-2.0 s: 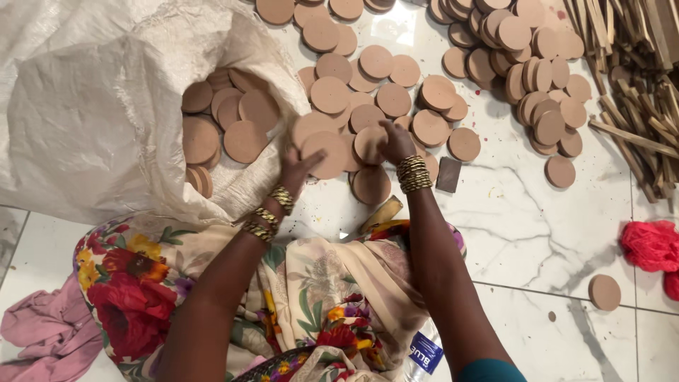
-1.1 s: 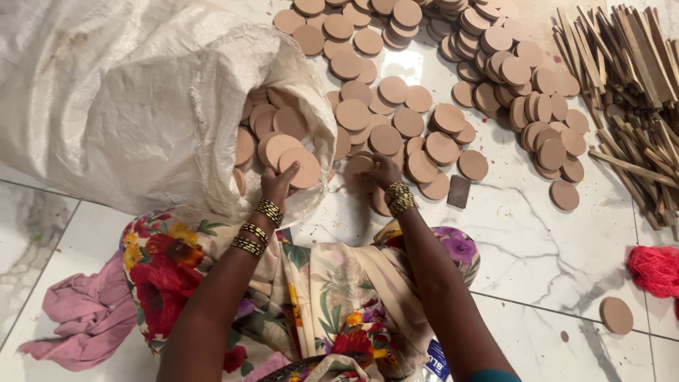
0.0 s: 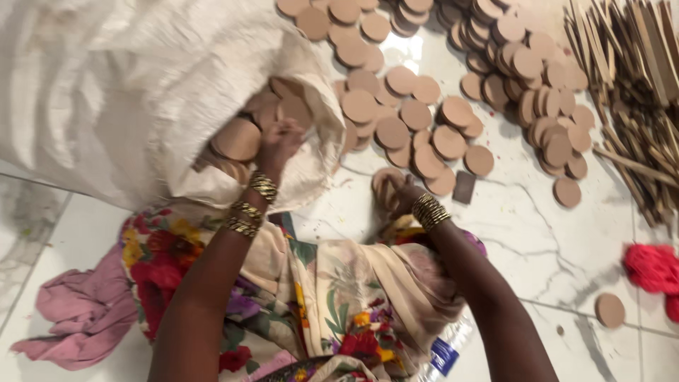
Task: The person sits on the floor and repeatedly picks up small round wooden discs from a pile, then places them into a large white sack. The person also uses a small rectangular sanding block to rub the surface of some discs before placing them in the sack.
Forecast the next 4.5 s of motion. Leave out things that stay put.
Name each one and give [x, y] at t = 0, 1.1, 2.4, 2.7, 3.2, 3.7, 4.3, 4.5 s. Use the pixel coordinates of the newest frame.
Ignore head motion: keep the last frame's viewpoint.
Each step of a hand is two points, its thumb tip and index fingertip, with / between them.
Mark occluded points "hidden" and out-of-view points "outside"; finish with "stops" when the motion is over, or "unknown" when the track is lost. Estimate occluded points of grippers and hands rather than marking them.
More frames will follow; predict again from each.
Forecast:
tan wooden disc: [388, 185] [410, 157] [376, 187] [369, 183] [357, 179] [376, 165] [383, 165] [396, 164]
large tan wooden disc: hidden hidden hidden hidden [360, 118] [361, 131] [350, 157] [357, 152]
left hand: [297, 128]/[296, 123] [353, 168]/[346, 121] [325, 151]/[325, 135] [379, 145]/[367, 99] [364, 147]/[360, 104] [368, 139]/[343, 99] [360, 156]/[339, 136] [360, 142]/[344, 133]
right hand: [383, 200]/[384, 180] [403, 160]/[427, 147] [369, 189]/[379, 156] [366, 175]/[370, 146] [347, 186]/[357, 157] [373, 168]/[391, 140] [379, 143]/[388, 131] [409, 128]/[423, 117]

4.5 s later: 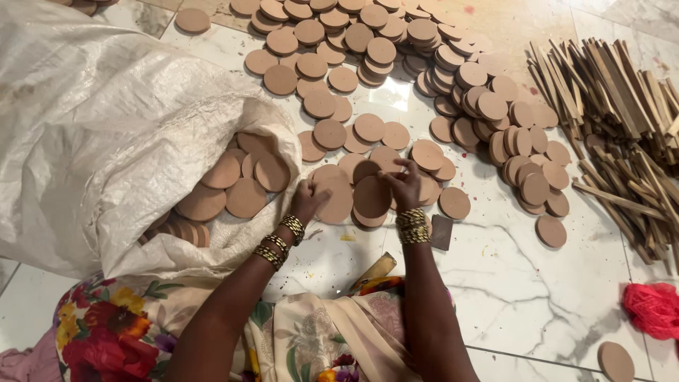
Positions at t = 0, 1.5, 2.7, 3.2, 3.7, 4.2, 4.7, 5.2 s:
brown wooden disc: [371, 196] [297, 275] stops
large tan wooden disc: [331, 199] [309, 217] [311, 218] [283, 186] [234, 170] stops
tan wooden disc: hidden [323, 178] [323, 178] [323, 178] [323, 178] [324, 174] [343, 196] [376, 179]
left hand: [333, 190]/[318, 181] [304, 201]/[302, 202] [308, 200]/[304, 207] [277, 184]/[275, 180] [236, 186]/[231, 186] [343, 193]/[322, 156] [348, 222]/[333, 173] [284, 248]/[288, 206]
right hand: [380, 174]/[394, 162] [347, 220]/[355, 202] [361, 183]/[374, 172] [366, 186]/[364, 175] [368, 183]/[367, 179] [340, 198]/[343, 189] [339, 189]/[337, 199] [380, 175]/[379, 176]

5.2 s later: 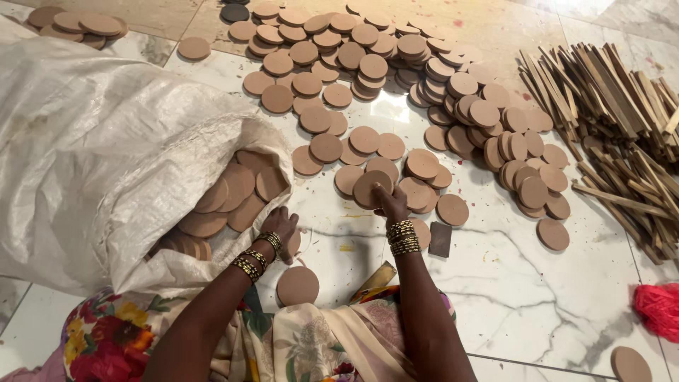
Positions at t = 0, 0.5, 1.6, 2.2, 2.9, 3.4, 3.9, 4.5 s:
dark rectangular sanding block: [439, 239] [439, 239] hidden hidden [320, 241] stops
tan wooden disc: [372, 189] [391, 176] hidden hidden hidden hidden hidden hidden
tan wooden disc: [419, 235] [419, 235] [398, 229] [354, 216] [350, 217] [371, 186] [373, 188] [369, 195]
tan wooden disc: [414, 193] [414, 193] [414, 193] [383, 173] [383, 174] hidden hidden hidden
left hand: [287, 262]/[290, 220] [320, 185]/[314, 187] [205, 185]/[203, 184] [244, 201]/[236, 191] [320, 226]/[314, 223] [320, 226]/[317, 224] [323, 228]/[319, 228] [326, 222]/[320, 222]
right hand: [378, 185]/[377, 187] [404, 177]/[394, 174] [388, 212]/[430, 202] [371, 200]/[373, 191] [342, 224]/[353, 186] [357, 188]/[380, 162] [359, 192]/[384, 171] [368, 189]/[373, 183]

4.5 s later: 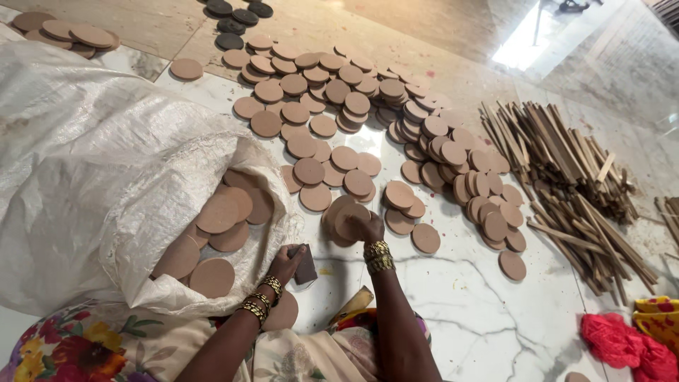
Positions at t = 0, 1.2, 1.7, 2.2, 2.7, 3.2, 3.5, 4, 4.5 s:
tan wooden disc: [350, 221] [335, 222] [335, 224] [335, 224] [335, 223] [334, 223] [334, 223] [334, 222] [343, 215]
left hand: [307, 246]/[299, 246] [196, 199]/[180, 194] [304, 255]/[298, 227] [304, 253]/[298, 228] [271, 227]/[270, 208] [267, 242]/[263, 224] [243, 232]/[244, 217] [208, 207]/[200, 189] [245, 215]/[233, 196]
right hand: [349, 215]/[354, 210] [334, 214]/[338, 214] [324, 226]/[341, 209] [324, 241]/[339, 217] [325, 240]/[339, 218] [323, 240]/[338, 217] [323, 240]/[338, 217] [322, 236]/[339, 214] [331, 216]/[351, 208]

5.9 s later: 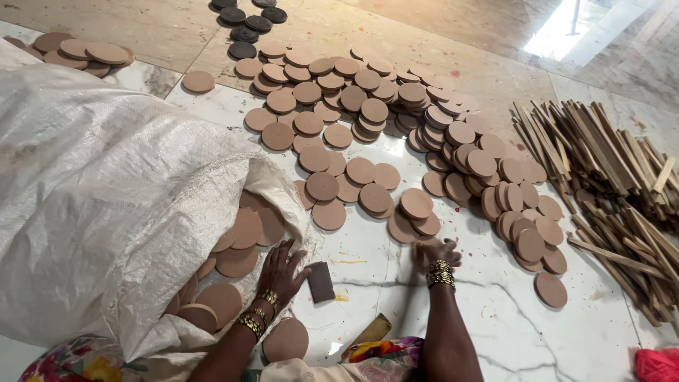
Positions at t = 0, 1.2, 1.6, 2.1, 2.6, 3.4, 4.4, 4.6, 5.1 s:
large white woven sack: [117, 207] [117, 207] [117, 207] [117, 207] [117, 207] [117, 207] [103, 205] [104, 199] [111, 212]
tan wooden disc: [416, 204] [416, 204] [416, 204] [414, 226] [386, 230] [325, 255] hidden hidden hidden
tan wooden disc: [429, 251] [409, 229] [403, 224] [411, 227] [384, 232] [324, 257] hidden hidden hidden
left hand: [308, 272]/[304, 250] [330, 288]/[320, 257] [331, 289]/[319, 257] [332, 287]/[321, 255] [332, 286]/[321, 256] [318, 248]/[306, 244] [316, 259]/[314, 250] [301, 254]/[305, 252] [306, 258]/[310, 261]
right hand: [415, 244]/[446, 242] [419, 215]/[425, 219] [411, 216]/[424, 218] [425, 213]/[432, 217] [384, 225]/[405, 223] [350, 236]/[348, 228] [351, 235]/[352, 231] [344, 232]/[350, 225] [325, 233]/[346, 205]

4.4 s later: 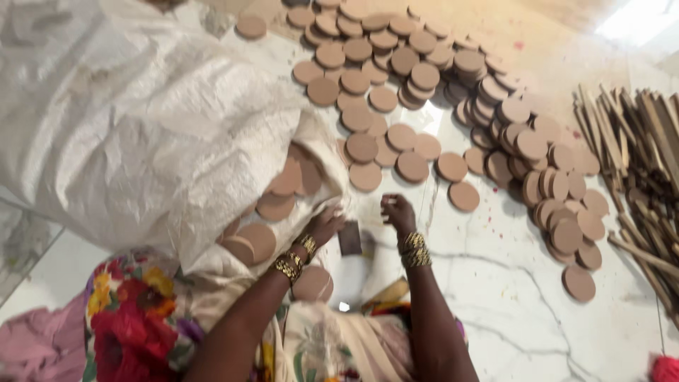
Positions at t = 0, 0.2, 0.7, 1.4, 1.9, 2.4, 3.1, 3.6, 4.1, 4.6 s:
large white woven sack: [159, 138] [160, 133] [166, 149] [165, 145] [164, 152] [167, 152] [166, 142] stops
tan wooden disc: [365, 176] [365, 176] [363, 177] [353, 177] [356, 150] [350, 163] [354, 180] hidden hidden hidden
brown wooden disc: [361, 146] [361, 146] [361, 146] [361, 146] [359, 147] [352, 161] [354, 177] [425, 203] [411, 165] [413, 166]
left hand: [345, 218]/[344, 210] [331, 212]/[334, 211] [335, 217]/[338, 220] [336, 220]/[338, 219] [333, 220]/[335, 223] [336, 223]/[336, 222] [336, 219]/[337, 217] [353, 240]/[344, 223] [351, 248]/[342, 221] [342, 244]/[337, 226]
right hand: [381, 200]/[383, 197] [375, 197]/[382, 192] [355, 196]/[380, 171] [350, 193]/[360, 169] [350, 173]/[371, 132] [343, 170]/[351, 146] [348, 176]/[364, 156] [432, 196]/[438, 194] [410, 179]/[420, 167] [405, 177]/[428, 160]

